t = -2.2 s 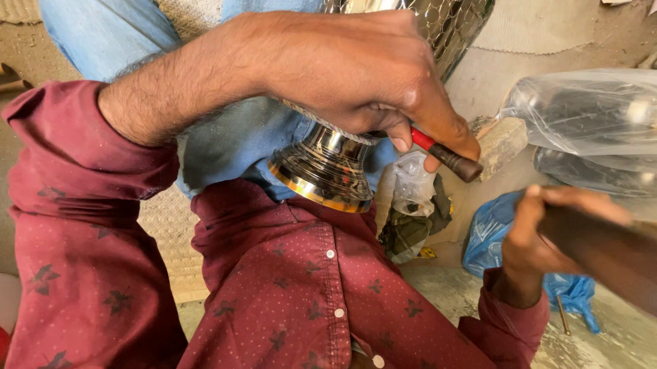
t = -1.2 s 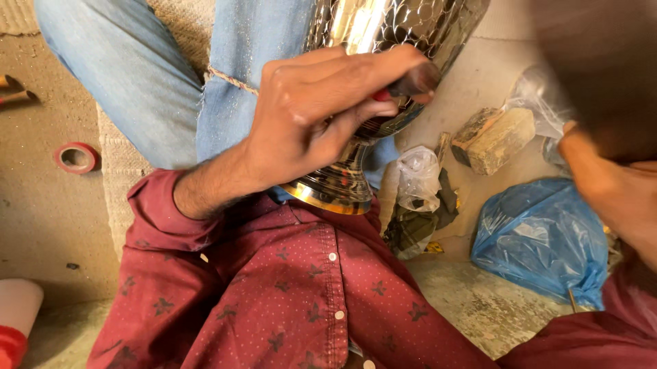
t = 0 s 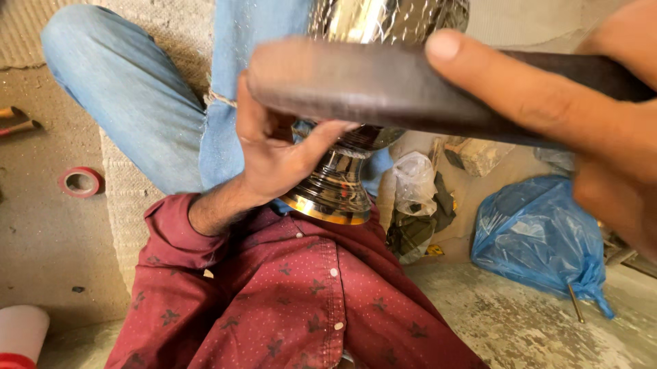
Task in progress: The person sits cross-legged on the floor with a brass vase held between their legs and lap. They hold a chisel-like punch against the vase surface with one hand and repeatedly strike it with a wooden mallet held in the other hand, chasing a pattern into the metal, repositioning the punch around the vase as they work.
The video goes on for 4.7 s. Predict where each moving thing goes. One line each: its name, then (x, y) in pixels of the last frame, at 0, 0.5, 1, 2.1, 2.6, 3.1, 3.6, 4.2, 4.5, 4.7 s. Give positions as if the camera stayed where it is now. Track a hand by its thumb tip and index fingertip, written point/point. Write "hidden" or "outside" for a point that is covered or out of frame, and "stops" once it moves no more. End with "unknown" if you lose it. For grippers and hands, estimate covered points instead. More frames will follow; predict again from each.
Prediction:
red-banded metal punch: hidden hidden (346, 118) (352, 138) (365, 120) (380, 98) (387, 105) (395, 112) (399, 116) (410, 131)
dark wooden mallet: (431, 90) (340, 67) (427, 72) (424, 84) (407, 66) (432, 39) (436, 68) (446, 65) (480, 106) (476, 133)
left hand: (329, 123)/(282, 69) (330, 126)/(318, 103) (355, 131)/(339, 95) (344, 140)/(349, 138) (339, 108)/(318, 85) (383, 116)/(381, 88) (361, 115)/(337, 95) (372, 118)/(354, 101) (398, 124)/(422, 97) (399, 135)/(444, 118)
right hand: (477, 79)/(464, 90) (502, 89)/(492, 54) (536, 94)/(455, 61) (517, 138)/(501, 65) (584, 80)/(466, 14) (562, 107)/(539, 25) (565, 112)/(519, 32) (573, 110)/(572, 32) (545, 156)/(570, 97) (505, 166)/(556, 137)

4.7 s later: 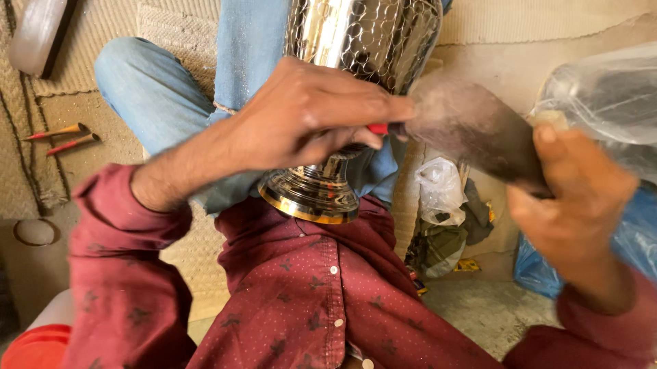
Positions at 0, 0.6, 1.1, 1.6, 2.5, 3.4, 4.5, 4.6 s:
red-banded metal punch: (382, 129) (390, 172) (348, 95) (315, 109) (398, 158) hidden hidden hidden
dark wooden mallet: (480, 131) (454, 199) (512, 149) (507, 59) (486, 173) (406, 107) (397, 98) (383, 64)
left hand: (374, 134)/(414, 114) (363, 164)/(425, 186) (360, 112)/(371, 56) (337, 123)/(314, 90) (343, 149)/(409, 143) (329, 132)/(341, 113) (343, 129)/(355, 114) (339, 130)/(345, 114)
right hand: (521, 167)/(568, 132) (451, 191)/(491, 196) (475, 160)/(545, 155) (527, 119)/(494, 70) (512, 164)/(517, 155) (517, 127)/(503, 75) (524, 129)/(491, 57) (526, 124)/(479, 59)

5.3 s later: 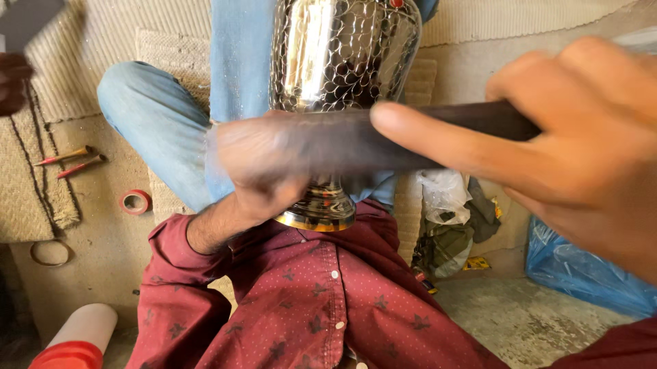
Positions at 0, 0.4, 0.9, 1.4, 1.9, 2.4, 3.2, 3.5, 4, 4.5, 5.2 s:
red-banded metal punch: hidden hidden hidden (370, 157) (385, 178) (382, 156) hidden hidden hidden (355, 147) (373, 182)
dark wooden mallet: (370, 140) (331, 88) (421, 111) (478, 156) (480, 206) (467, 173) (404, 138) (402, 149) (372, 145) (457, 126) (422, 188)
left hand: (310, 150)/(268, 132) (305, 154)/(284, 126) (331, 144)/(323, 125) (344, 154)/(387, 145) (354, 176)/(416, 175) (355, 152)/(413, 158) (324, 151)/(330, 138) (308, 161)/(292, 135) (310, 158)/(286, 135) (349, 157)/(356, 137) (345, 172)/(401, 182)
right hand: (506, 140)/(396, 107) (527, 124)/(464, 74) (524, 151)/(499, 85) (485, 186)/(517, 142) (441, 186)/(463, 185) (423, 184)/(458, 172) (479, 150)/(449, 135) (499, 175)/(442, 143) (507, 156)/(466, 114) (502, 179)/(497, 133) (406, 189)/(415, 191)

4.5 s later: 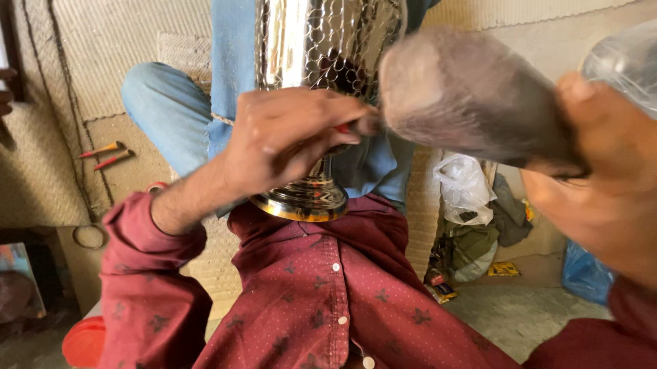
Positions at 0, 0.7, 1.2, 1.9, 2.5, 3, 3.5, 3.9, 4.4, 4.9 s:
red-banded metal punch: (352, 127) (374, 167) (379, 166) (360, 191) (397, 195) (367, 278) (354, 123) (365, 135) (376, 157) (375, 173)
dark wooden mallet: (477, 103) (441, 181) (443, 185) (435, 228) (462, 199) (462, 200) (478, 168) (509, 217) (459, 172) (431, 181)
left hand: (347, 139)/(352, 114) (343, 157)/(406, 168) (361, 181)/(406, 186) (340, 189)/(388, 202) (361, 174)/(425, 189) (340, 298)/(366, 329) (344, 143)/(366, 104) (349, 146)/(384, 122) (347, 158)/(407, 153) (360, 177)/(404, 188)
right hand: (536, 166)/(527, 107) (423, 182)/(433, 184) (410, 185)/(449, 184) (395, 183)/(406, 192) (399, 181)/(414, 181) (399, 168)/(469, 171) (395, 178)/(439, 155) (437, 200)/(501, 196) (416, 184)/(458, 176) (398, 187)/(439, 180)

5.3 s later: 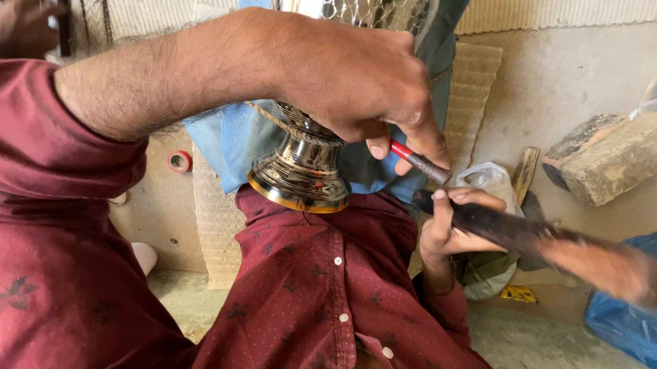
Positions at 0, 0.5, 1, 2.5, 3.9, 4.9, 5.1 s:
red-banded metal punch: (413, 158) (415, 148) (405, 98) (416, 107) (241, 48) (367, 31) (355, 33)
dark wooden mallet: (539, 244) (548, 215) (513, 133) (612, 120) (551, 319) (572, 38) outside
left hand: (384, 166)/(457, 186) (379, 151)/(443, 148) (388, 116)/(435, 81) (391, 122)/(437, 93) (286, 75)/(271, 32) (375, 67)/outside (369, 62)/outside
right hand: (448, 192)/(521, 214) (454, 182)/(515, 188) (447, 177)/(525, 156) (516, 170)/(612, 146) (574, 356)/(568, 368) (442, 144)/(464, 136) (533, 114)/(609, 69)

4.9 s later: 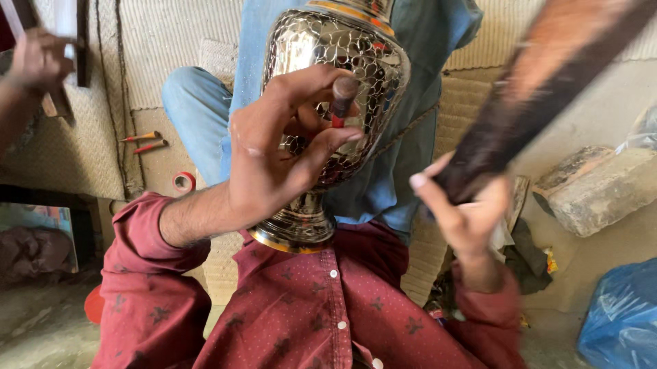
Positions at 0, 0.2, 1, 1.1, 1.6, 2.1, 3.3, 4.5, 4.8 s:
red-banded metal punch: (341, 105) (330, 106) (370, 125) (382, 126) (392, 166) (376, 151) (397, 200) (334, 154) (328, 159)
dark wooden mallet: (529, 92) (590, 112) (465, 99) (503, 96) (460, 156) (508, 128) (513, 234) (441, 113) (531, 96)
left hand: (350, 128)/(331, 74) (345, 125)/(320, 75) (357, 136)/(378, 95) (359, 142)/(391, 102) (364, 181)/(417, 147) (358, 162)/(391, 129) (374, 202)/(435, 208) (344, 158)/(331, 137) (340, 165)/(317, 143)
right hand: (422, 178)/(441, 172) (491, 162)/(549, 129) (523, 159)/(558, 97) (502, 163)/(532, 116) (455, 193)/(497, 166) (500, 182)/(524, 149) (437, 216)/(456, 216) (523, 170)/(517, 97) (520, 153)/(496, 120)

